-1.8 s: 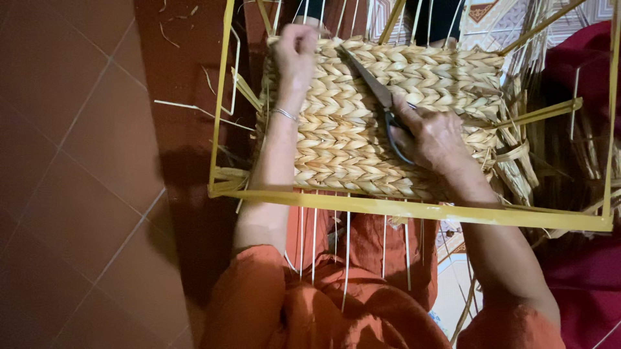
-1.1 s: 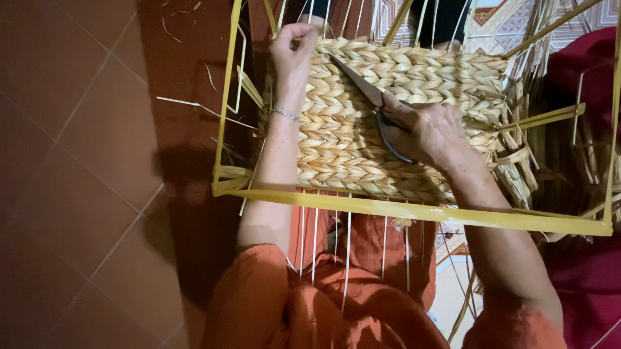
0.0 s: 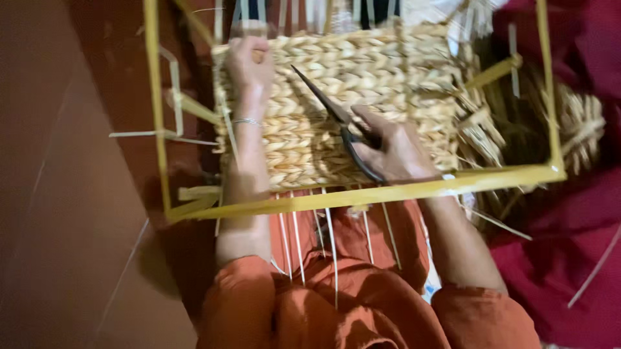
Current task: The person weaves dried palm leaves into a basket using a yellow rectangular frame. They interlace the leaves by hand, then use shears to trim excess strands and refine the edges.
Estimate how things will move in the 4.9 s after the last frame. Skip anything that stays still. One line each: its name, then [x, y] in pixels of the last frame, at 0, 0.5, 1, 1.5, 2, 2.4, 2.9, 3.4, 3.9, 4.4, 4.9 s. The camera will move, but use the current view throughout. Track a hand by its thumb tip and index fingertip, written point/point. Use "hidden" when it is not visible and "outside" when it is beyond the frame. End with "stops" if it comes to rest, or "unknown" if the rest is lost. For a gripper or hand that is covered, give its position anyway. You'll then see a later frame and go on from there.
black-handled shears: [343, 120] [446, 146] [445, 142] [442, 133] [443, 133] [448, 192] [478, 228] [482, 236] [464, 266] [451, 241] [435, 219]
yellow basket frame with woven palm-leaf base: [340, 107] [331, 108] [337, 107] [343, 109] [341, 109] [360, 98] [356, 94] [361, 94] [341, 98] stops
left hand: [271, 52]/[269, 52] [401, 63]/[399, 69] [430, 50]/[423, 57] [431, 49]/[424, 50] [423, 45]/[416, 54] [406, 34]/[412, 26] [432, 118]/[430, 121] [483, 136]/[478, 133] [397, 102]/[399, 103] [253, 224]/[264, 223] [224, 200]/[201, 182]
right hand: [358, 146]/[367, 118] [444, 160]/[417, 149] [470, 154]/[416, 146] [466, 147]/[412, 133] [457, 144]/[415, 133] [466, 214]/[421, 196] [496, 244]/[449, 215] [502, 255]/[448, 223] [453, 287]/[460, 259] [441, 247]/[453, 233] [431, 235]/[449, 223]

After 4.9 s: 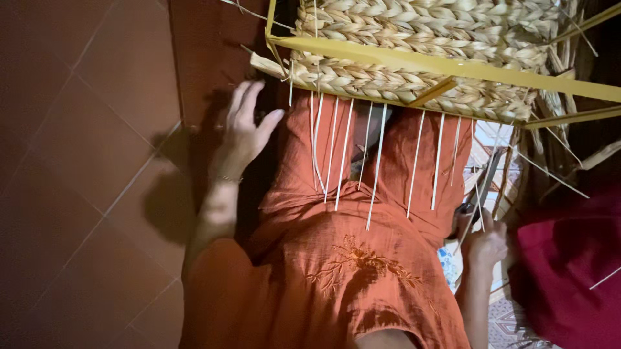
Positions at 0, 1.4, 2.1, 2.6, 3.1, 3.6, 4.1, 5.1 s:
black-handled shears: [478, 197] [461, 220] [461, 220] hidden hidden hidden hidden hidden
yellow basket frame with woven palm-leaf base: [422, 44] [408, 37] [410, 47] [455, 4] [463, 33] [488, 73] [471, 70] [488, 81]
left hand: [275, 114]/[258, 87] [274, 77]/[270, 75] [277, 62]/[274, 72] outside outside/[343, 3] [384, 18]/[366, 39] [370, 18]/[361, 35] outside
right hand: [465, 215]/[487, 208] [518, 129]/[531, 111] [541, 113]/[536, 107] outside/[610, 89] unknown

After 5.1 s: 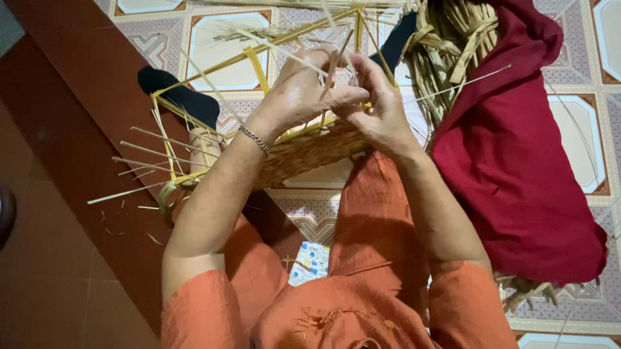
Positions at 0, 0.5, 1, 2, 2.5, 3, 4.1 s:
yellow basket frame with woven palm-leaf base: [283, 116] [280, 108] [273, 123] [271, 132] [268, 130] [269, 130] [271, 114]
left hand: [360, 95]/[346, 72] [374, 69]/[359, 67] [333, 116]/[335, 114] [311, 159]/[316, 141] [324, 79]/[328, 72] [335, 123]/[344, 118] [314, 84]/[323, 87]
right hand: [338, 107]/[351, 52] [334, 99]/[365, 43] [349, 122]/[351, 115] [341, 133]/[354, 139] [342, 128]/[349, 136] [342, 126]/[351, 132] [369, 127]/[402, 72]

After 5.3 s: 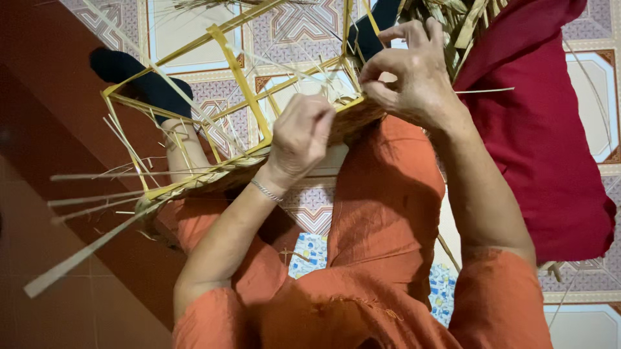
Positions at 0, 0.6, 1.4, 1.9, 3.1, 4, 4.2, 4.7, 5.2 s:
yellow basket frame with woven palm-leaf base: [257, 111] [267, 102] [268, 98] [270, 104] [268, 106] [261, 108] [269, 104] [267, 103] [262, 103]
left hand: [333, 112]/[330, 109] [332, 114]/[335, 99] [330, 102]/[341, 92] [320, 86]/[329, 66] [334, 119]/[340, 104] [340, 88]/[343, 55] [358, 81]/[352, 47] [349, 114]/[356, 102] [350, 109]/[356, 94]
right hand: [366, 85]/[366, 77] [361, 125]/[356, 108] [353, 114]/[364, 106] [396, 91]/[403, 92] [375, 62]/[383, 37] [399, 88]/[403, 73] [377, 90]/[380, 81] [389, 67]/[387, 72] [381, 93]/[389, 87]

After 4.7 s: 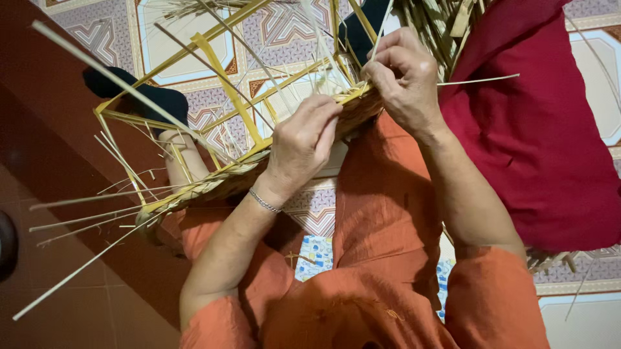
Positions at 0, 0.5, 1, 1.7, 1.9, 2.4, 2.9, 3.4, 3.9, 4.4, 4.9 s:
yellow basket frame with woven palm-leaf base: [250, 114] [245, 116] [244, 114] [243, 117] [244, 121] [234, 122] [246, 120] [240, 111] [241, 110] [226, 116] [227, 126]
left hand: [333, 118]/[337, 105] [334, 112]/[337, 98] [326, 115]/[329, 105] [322, 114]/[324, 106] [320, 117]/[322, 110] [317, 177]/[318, 170] [257, 206]/[255, 200] [202, 224]/[121, 205] [222, 150]/[191, 131] [208, 144]/[188, 140] [184, 166]/[169, 161]
right hand: [370, 66]/[369, 72] [363, 93]/[371, 87] [356, 95]/[363, 103] [360, 103]/[360, 103] [385, 96]/[376, 103] [353, 86]/[353, 61] [356, 35]/[365, 41] [277, 155]/[265, 93] [231, 155]/[207, 115] [228, 171]/[200, 139] [228, 173]/[227, 164]

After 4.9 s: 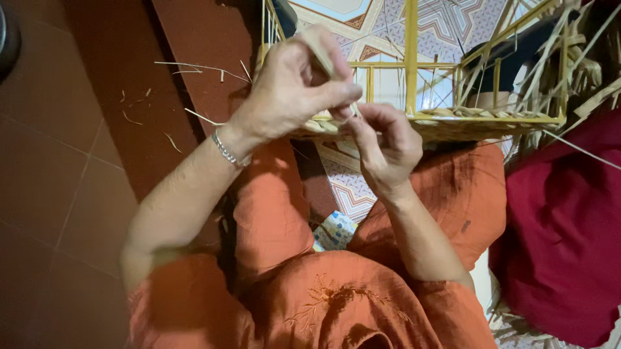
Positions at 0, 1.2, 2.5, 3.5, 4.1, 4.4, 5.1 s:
yellow basket frame with woven palm-leaf base: [411, 82] [392, 72] [416, 75] [407, 72] [413, 73] [411, 68] [418, 83]
left hand: [351, 85]/[344, 70] [295, 141]/[298, 122] [331, 38]/[319, 37] [309, 87]/[299, 86] [306, 98]/[304, 89] [309, 92]/[311, 90] [291, 88]/[285, 52]
right hand: [355, 117]/[362, 110] [331, 143]/[337, 146] [386, 123]/[389, 100] [339, 138]/[330, 117] [341, 136]/[332, 111] [336, 138]/[328, 116] [369, 130]/[364, 112]

